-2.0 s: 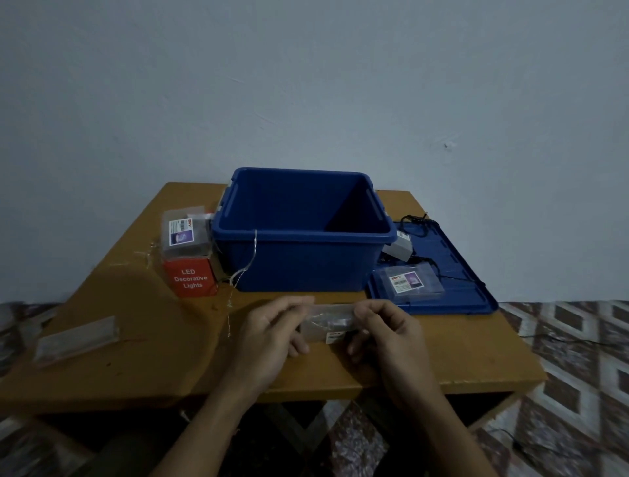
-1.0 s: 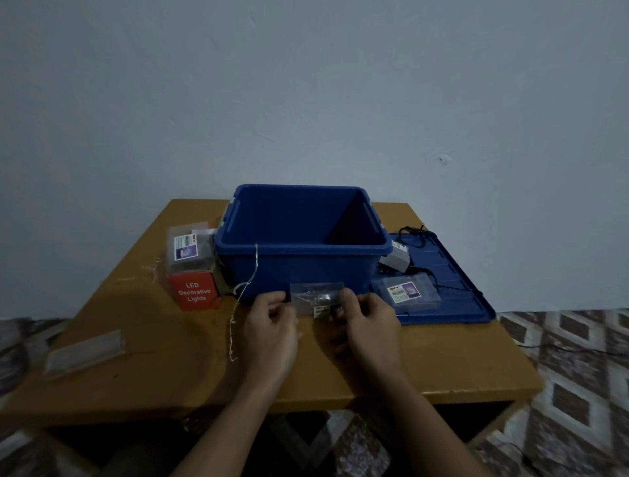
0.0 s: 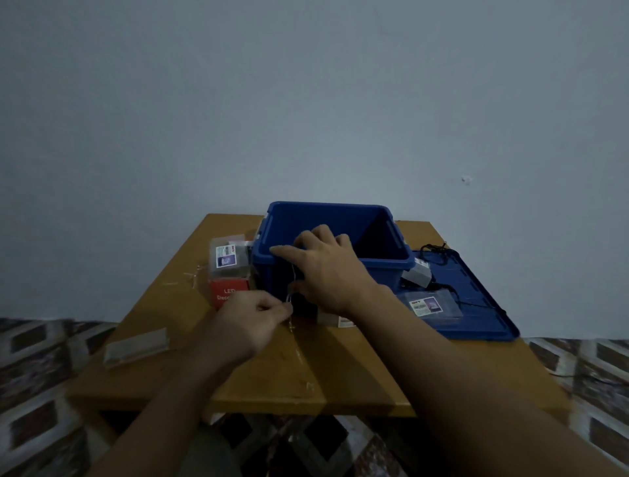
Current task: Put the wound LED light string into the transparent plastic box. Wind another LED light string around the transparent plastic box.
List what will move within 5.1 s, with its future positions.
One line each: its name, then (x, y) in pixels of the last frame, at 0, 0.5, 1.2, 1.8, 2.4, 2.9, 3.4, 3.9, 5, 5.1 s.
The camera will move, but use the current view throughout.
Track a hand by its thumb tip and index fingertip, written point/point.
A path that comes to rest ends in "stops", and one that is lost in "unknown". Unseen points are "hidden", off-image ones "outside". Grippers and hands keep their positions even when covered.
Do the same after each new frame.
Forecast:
LED light string with clear battery case: (292, 290) (303, 245) (390, 340) (427, 372) (452, 367) (479, 369) (508, 391) (483, 445) (536, 397) (536, 395)
left hand: (290, 300)/(292, 309) (297, 264)/(309, 272) (323, 266)/(336, 288) (345, 328)/(372, 372) (397, 376)/(395, 389) (417, 385)/(433, 382) (436, 429)/(428, 443) (463, 365)/(434, 396) (536, 417)/(529, 445) (537, 422)/(541, 422)
right hand: (286, 277)/(273, 237) (302, 213)/(298, 208) (375, 213)/(391, 266) (446, 287)/(413, 320) (468, 350)/(453, 320) (511, 363)/(477, 325) (561, 409)/(502, 353) (557, 446)/(493, 411) (557, 410)/(545, 391) (557, 408)/(543, 385)

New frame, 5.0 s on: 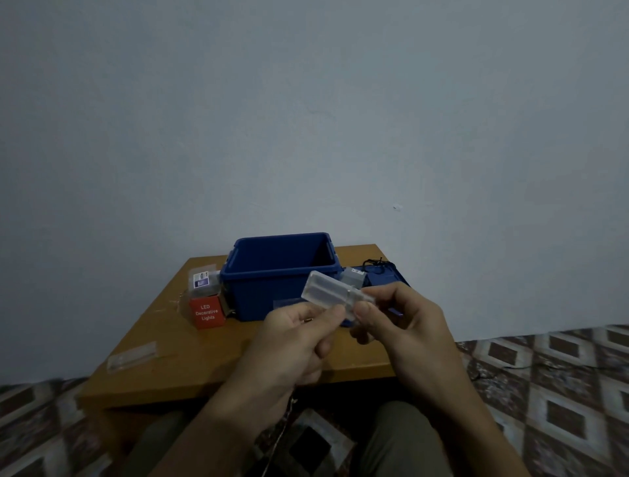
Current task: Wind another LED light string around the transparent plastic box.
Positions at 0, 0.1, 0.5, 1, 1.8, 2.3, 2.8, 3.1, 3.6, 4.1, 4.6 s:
LED light string with clear battery case: (335, 294) (336, 294) (337, 294) (341, 293) (348, 292) (330, 337) (355, 284) (352, 285) (349, 285) (346, 286) (360, 277)
left hand: (342, 307)/(348, 327) (342, 309)/(354, 316) (340, 315)/(352, 309) (340, 320)/(353, 299) (333, 320)/(326, 337) (341, 280)/(334, 308) (355, 289)/(367, 292) (346, 294)/(347, 306) (346, 302)/(362, 284) (345, 312)/(361, 285) (344, 314)/(353, 324)
right hand: (358, 306)/(357, 301) (358, 305)/(355, 298) (358, 307)/(350, 282) (362, 302)/(354, 286) (378, 308)/(359, 286) (349, 332)/(343, 323) (373, 294)/(368, 273) (373, 294)/(368, 271) (372, 300)/(362, 270) (369, 303)/(360, 284) (384, 292)/(374, 269)

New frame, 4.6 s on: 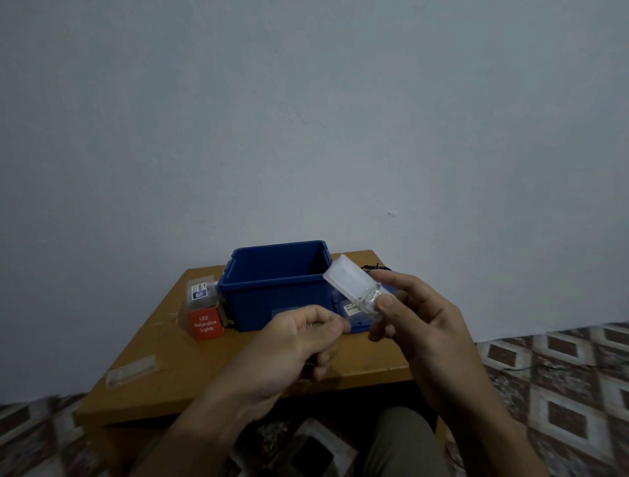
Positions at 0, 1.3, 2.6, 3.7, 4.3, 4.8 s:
LED light string with clear battery case: (356, 285) (348, 295) (354, 285) (339, 338) (340, 299) (341, 299)
left hand: (341, 322)/(351, 331) (343, 305)/(346, 320) (326, 310)/(344, 304) (338, 300)/(336, 320) (331, 303)/(337, 306) (328, 301)/(339, 314)
right hand: (379, 299)/(369, 276) (367, 307)/(360, 288) (374, 302)/(368, 278) (350, 337)/(340, 322) (361, 312)/(353, 290) (362, 312)/(350, 283)

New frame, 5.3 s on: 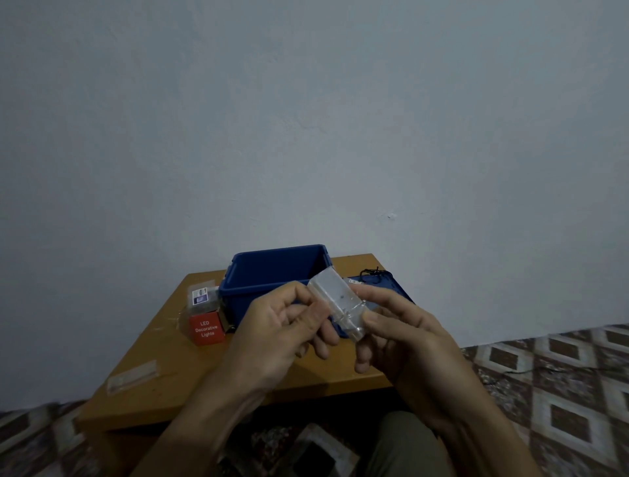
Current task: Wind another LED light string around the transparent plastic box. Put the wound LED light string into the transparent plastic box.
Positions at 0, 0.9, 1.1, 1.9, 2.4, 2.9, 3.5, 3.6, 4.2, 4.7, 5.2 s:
LED light string with clear battery case: (340, 302) (307, 317) (308, 325) (273, 341) (221, 325) (198, 308) (216, 316) (235, 318) (291, 317) (266, 320) (265, 337)
clear plastic box with purple label: (203, 297) (203, 297) (203, 297) (203, 297) (203, 297) (205, 290) (194, 322) (212, 331) (276, 352) (274, 355) (275, 357)
left hand: (327, 304)/(328, 312) (312, 303)/(312, 312) (310, 312)/(310, 324) (274, 333)/(274, 344) (189, 280)/(197, 282) (199, 280)/(202, 275) (176, 325)/(168, 311) (196, 344)/(187, 325) (256, 358)/(261, 329) (255, 358)/(260, 330) (254, 361)/(255, 329)
right hand: (358, 319)/(343, 292) (328, 322)/(319, 302) (316, 332)/(314, 314) (271, 336)/(275, 337) (223, 324)/(227, 322) (202, 307)/(203, 303) (219, 315)/(221, 312) (240, 320)/(240, 317) (298, 323)/(298, 319) (272, 327)/(272, 320) (274, 341)/(273, 335)

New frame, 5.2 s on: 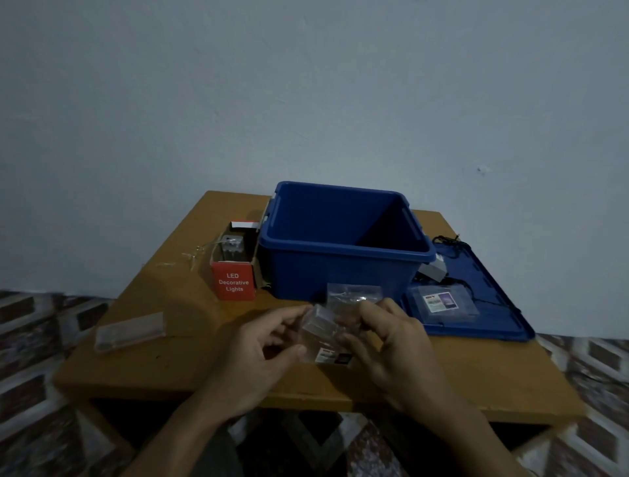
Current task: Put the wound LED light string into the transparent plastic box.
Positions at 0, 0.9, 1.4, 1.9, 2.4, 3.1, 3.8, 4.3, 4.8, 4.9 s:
LED light string with clear battery case: (327, 328) (321, 343) (321, 345) (321, 344) (317, 340) (316, 341) (312, 340) (290, 327) (298, 302) (298, 302)
clear plastic box with purple label: (328, 347) (327, 342) (324, 342) (322, 341) (318, 337) (315, 338) (311, 338) (291, 324) (301, 302) (301, 302)
left hand: (300, 348)/(308, 305) (302, 327)/(297, 301) (306, 330)/(296, 322) (300, 322)/(296, 314) (295, 320)/(299, 307) (293, 321)/(298, 308) (289, 314)/(303, 317) (268, 304)/(264, 328) (269, 300)/(276, 295) (271, 302)/(276, 295)
right hand: (339, 336)/(339, 327) (359, 327)/(358, 322) (347, 325)/(356, 331) (347, 329)/(344, 325) (348, 324)/(339, 315) (340, 330)/(338, 329) (338, 322)/(337, 330) (320, 313)/(321, 330) (321, 308)/(317, 313) (321, 310)/(317, 314)

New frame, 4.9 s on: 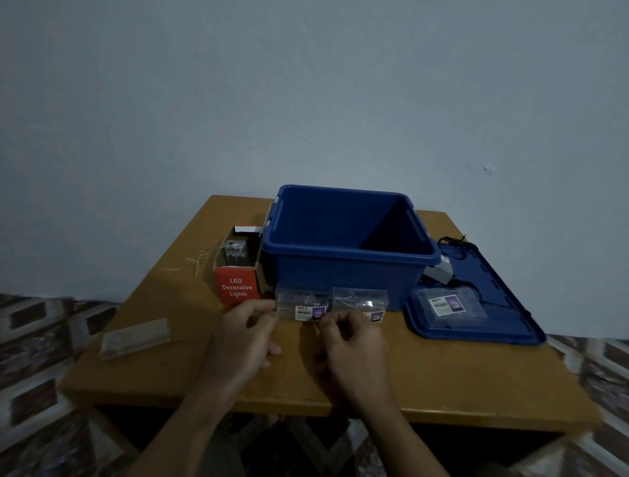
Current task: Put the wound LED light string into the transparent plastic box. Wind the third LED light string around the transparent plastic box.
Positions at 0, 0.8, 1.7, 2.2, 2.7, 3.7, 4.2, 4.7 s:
LED light string with clear battery case: (136, 337) hidden (105, 364) (144, 323) outside outside outside outside
left hand: (274, 307)/(279, 300) (194, 300)/(202, 310) (67, 361)/(60, 386) (79, 305)/(61, 345) (290, 446)/(304, 451) outside/(553, 469) (521, 474)/(548, 467) (511, 469)/outside
right hand: (324, 314)/(321, 318) (244, 343)/(241, 350) (113, 365)/(131, 341) (132, 332)/(165, 306) (403, 428)/(403, 318) outside/(590, 391) outside/(591, 388) outside

